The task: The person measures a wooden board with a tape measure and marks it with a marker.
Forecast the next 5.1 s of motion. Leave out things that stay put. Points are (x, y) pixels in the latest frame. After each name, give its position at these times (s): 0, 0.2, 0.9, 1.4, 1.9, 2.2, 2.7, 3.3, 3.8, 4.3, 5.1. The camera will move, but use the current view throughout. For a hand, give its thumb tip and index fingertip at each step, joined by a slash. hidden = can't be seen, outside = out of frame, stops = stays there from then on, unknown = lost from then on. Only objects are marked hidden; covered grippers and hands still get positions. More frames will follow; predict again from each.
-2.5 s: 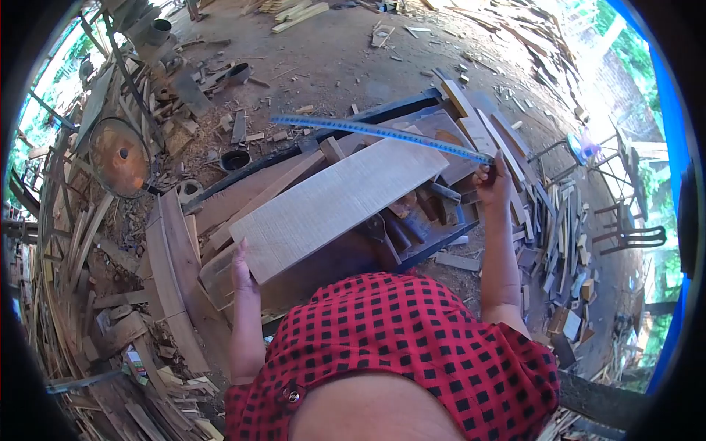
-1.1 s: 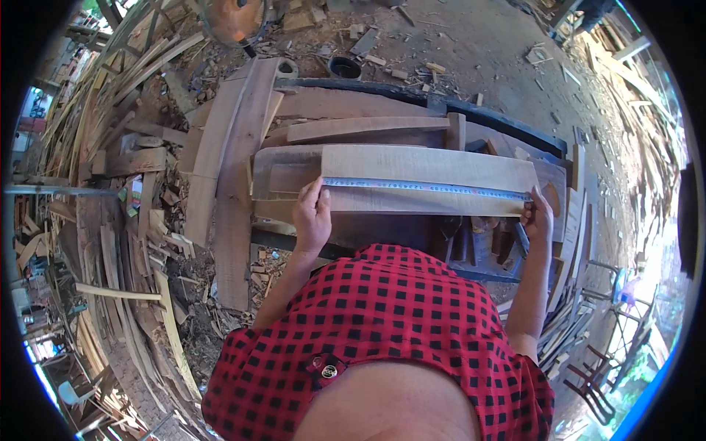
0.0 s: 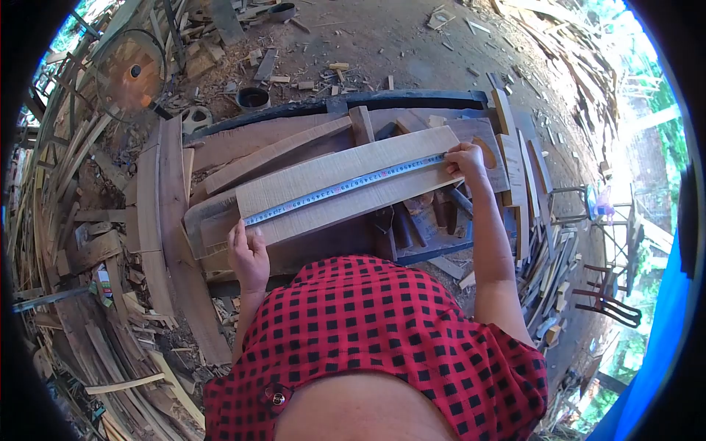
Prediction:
blue measuring tape strip: (347, 185) (346, 185) (342, 187) (338, 203) (345, 215) (356, 212) (360, 212) (361, 210) (365, 210) (366, 202) (347, 195)
left hand: (257, 232)/(242, 219) (257, 232)/(242, 221) (258, 233)/(240, 221) (253, 255)/(241, 238) (266, 262)/(245, 245) (270, 262)/(248, 244) (271, 261)/(249, 245) (263, 257)/(250, 247) (248, 245)/(247, 246) (242, 235)/(246, 238) (256, 233)/(254, 233)
right hand: (447, 153)/(450, 152) (445, 154)/(449, 152) (444, 158)/(444, 154) (450, 161)/(451, 157) (458, 176)/(459, 172) (461, 175)/(462, 173) (463, 175)/(463, 174) (462, 174)/(462, 174) (463, 173)/(463, 174) (464, 175)/(462, 175) (497, 143)/(494, 127)

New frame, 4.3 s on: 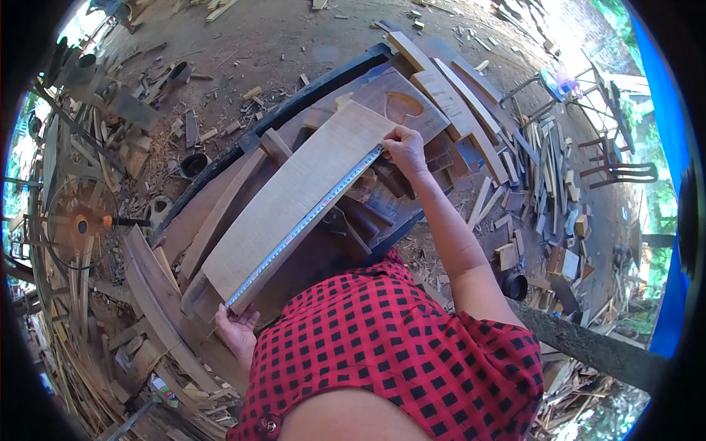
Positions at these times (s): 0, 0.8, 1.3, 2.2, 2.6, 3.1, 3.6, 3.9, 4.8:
wide pale wooden board: (293, 198) (298, 196) (293, 194) (279, 201) (275, 220) (286, 207) (285, 207) stops
blue measuring tape strip: (300, 224) (296, 218) (290, 217) (263, 232) (260, 250) (265, 241) (264, 241) (260, 246) (259, 240)
wood slab with carved heart: (403, 107) (403, 107) (398, 107) (364, 106) (387, 107) (394, 119) stops
thick streaked wood block: (441, 101) (441, 101) (441, 101) (441, 101) (441, 101) (439, 94) (459, 65) (470, 79) (472, 86)
left hand: (220, 306)/(227, 304) (232, 297)/(232, 296) (232, 302)/(231, 302) (217, 306)/(223, 306) (205, 320)/(222, 317) (216, 309)/(220, 309) stops
right hand: (386, 142)/(384, 142) (391, 94)/(383, 79) (427, 126)/(440, 109) (404, 127)/(403, 112) (426, 109)/(425, 105) (451, 122)/(462, 97) (471, 84)/(473, 68) (479, 93)/(482, 77) (436, 146)/(448, 123)

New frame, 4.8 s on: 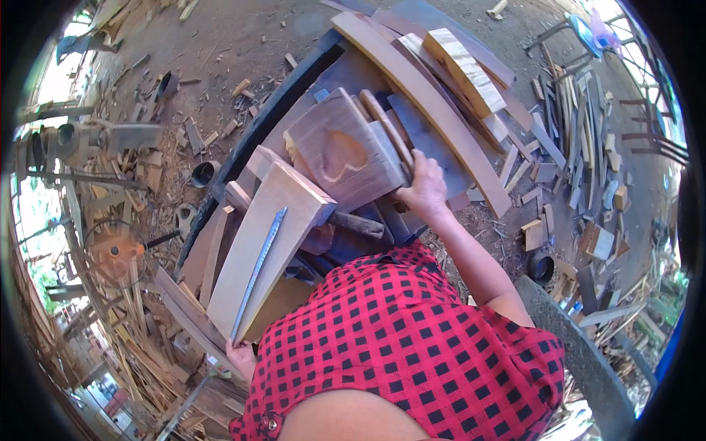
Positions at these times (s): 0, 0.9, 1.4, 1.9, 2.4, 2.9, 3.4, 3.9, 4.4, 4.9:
wide pale wooden board: (267, 245) (261, 244) (262, 247) (235, 261) (241, 259) (259, 263) (250, 268) (246, 271) (250, 280) (225, 312)
blue measuring tape strip: (257, 268) (252, 269) (257, 264) (235, 268) (245, 271) (261, 277) (259, 286) (261, 290) (261, 292) (238, 316)
pinkish rectangular wood block: (263, 161) (263, 161) (263, 161) (263, 161) (263, 161) (260, 221) (289, 198) (309, 183) (311, 206) (281, 226)
long dark wooden stick: (356, 225) (356, 225) (330, 232) (340, 219) (345, 229) (322, 236) (296, 243) stops
left hand: (229, 338)/(233, 336) (229, 340)/(233, 339) (218, 338)/(221, 335) (190, 337)/(193, 334) (202, 335)/(205, 333) (229, 351)/(231, 348) (233, 357)/(234, 355) (233, 357)/(235, 355) (234, 356)/(234, 353) (226, 360)/(218, 354)
right hand: (399, 189)/(418, 151) (405, 188)/(411, 169) (333, 250)/(327, 224) (330, 237)/(333, 218) (337, 219)/(343, 205) (315, 241)/(299, 226) (279, 212)/(295, 169) (317, 189)/(315, 150) (315, 206)/(303, 176) (329, 255)/(282, 219)

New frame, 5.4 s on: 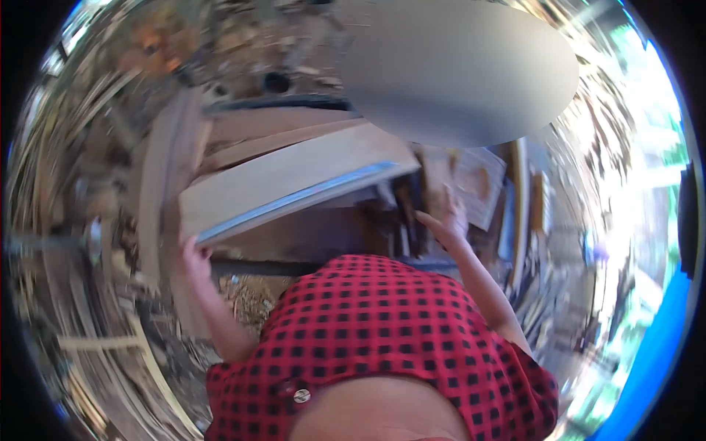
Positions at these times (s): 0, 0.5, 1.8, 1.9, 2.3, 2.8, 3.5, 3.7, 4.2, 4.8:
wide pale wooden board: (296, 179) (295, 175) (282, 178) (283, 178) (281, 176) (274, 179) (279, 180) (279, 183) (289, 180) (302, 181)
blue measuring tape strip: (296, 198) (288, 195) (281, 193) (281, 195) (281, 187) (274, 188) (276, 195) (276, 199) (285, 196) (300, 199)
blue marker: hidden hidden hidden hidden (536, 194) (536, 194) (530, 191) (530, 186) (535, 182) (542, 166)
curved whitish wood slat: hidden hidden (538, 200) (538, 199) (550, 208) (552, 198) (552, 184) (552, 184) (552, 184) hidden
left hand: (193, 235)/(187, 222) (189, 237)/(183, 223) (209, 256)/(213, 249) (211, 254)/(215, 248) (216, 251)/(220, 245) (213, 262)/(218, 257) (211, 271)/(215, 266) (208, 274)/(211, 273) (215, 273)/(219, 270) (222, 275)/(220, 270)
right hand: (419, 214)/(448, 187) (473, 217)/(492, 219) (533, 232)/(555, 225) (531, 232)/(556, 220) (555, 229)/(567, 215) (545, 230)/(561, 222) (531, 194)/(532, 195) (532, 192)/(530, 195) (536, 185)/(536, 189) (559, 172)/(554, 169)

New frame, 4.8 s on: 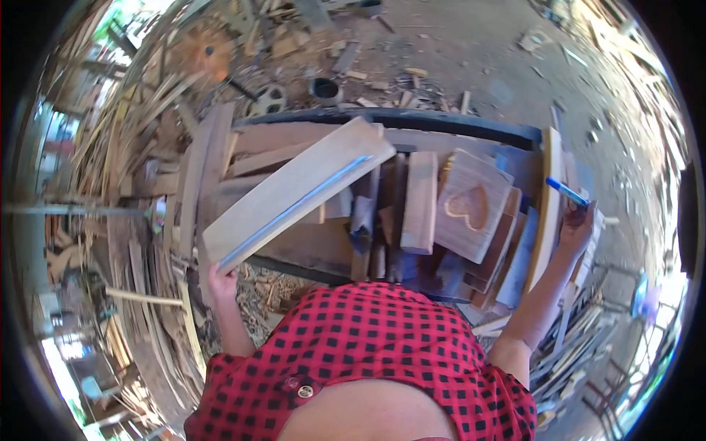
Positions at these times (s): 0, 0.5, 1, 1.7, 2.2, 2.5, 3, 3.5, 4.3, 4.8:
wide pale wooden board: (296, 193) (298, 197) (285, 198) (282, 196) (289, 196) (286, 198) (291, 198) stops
blue measuring tape strip: (292, 209) (287, 217) (264, 224) (266, 223) (271, 222) (265, 221) (267, 220) stops
blue marker: (568, 193) (407, 169) (397, 195) (390, 196) (393, 201) (391, 204) (396, 203) (399, 199) (390, 157) (390, 157)
left hand: (215, 263)/(216, 259) (216, 264)/(211, 251) (206, 246)/(203, 237) (204, 245)/(203, 243) (210, 242)/(208, 240) (201, 237)/(199, 237) (291, 233)/(289, 211) (293, 224)/(293, 212) (291, 223)/(296, 206) (288, 224)/(295, 207)
right hand: (593, 203)/(587, 198) (383, 143)/(392, 141) (364, 178)/(375, 175) (359, 184)/(384, 170) (363, 185)/(387, 173) (359, 186)/(384, 175) (361, 185)/(396, 176) (361, 179)/(391, 177) (382, 152)/(391, 152) (383, 153)/(390, 152)

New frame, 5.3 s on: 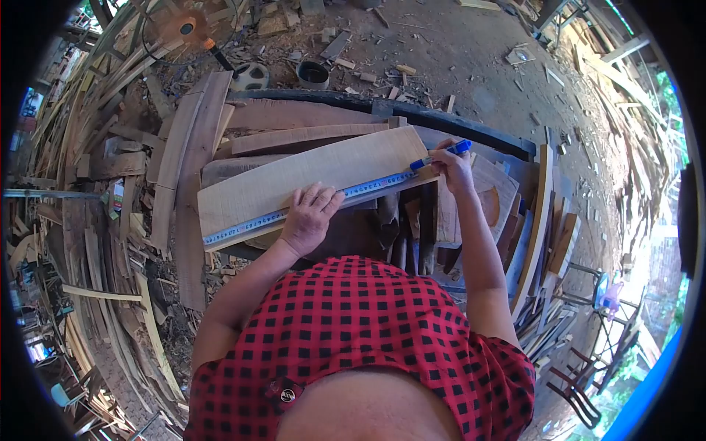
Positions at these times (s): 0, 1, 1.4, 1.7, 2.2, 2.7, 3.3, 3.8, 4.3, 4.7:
wide pale wooden board: (314, 184) (299, 186) stops
blue measuring tape strip: (307, 205) (296, 210) (295, 210) (288, 202) (277, 166) (280, 160) (287, 158) (283, 158) (278, 159) (287, 155)
blue marker: (440, 155) (417, 173) (423, 169) (426, 166) (401, 136) (401, 130) (393, 122) stops
left hand: (326, 213)/(340, 195) (259, 217)/(245, 197) (207, 239)/(201, 236) (198, 236)/(191, 231) (196, 199)/(194, 193) (199, 191)/(197, 186) (198, 183)/(197, 182) (210, 190)/(198, 181) (207, 188)/(197, 180) (218, 182)/(203, 161)
right hand: (432, 153)/(439, 151) (405, 180)/(408, 170) (410, 178)/(413, 171) (406, 169)/(411, 169) (382, 135)/(387, 135) (383, 132)/(388, 131) (382, 135)/(390, 132) (385, 135)/(390, 131) (381, 134)/(387, 131) (382, 136)/(387, 127)

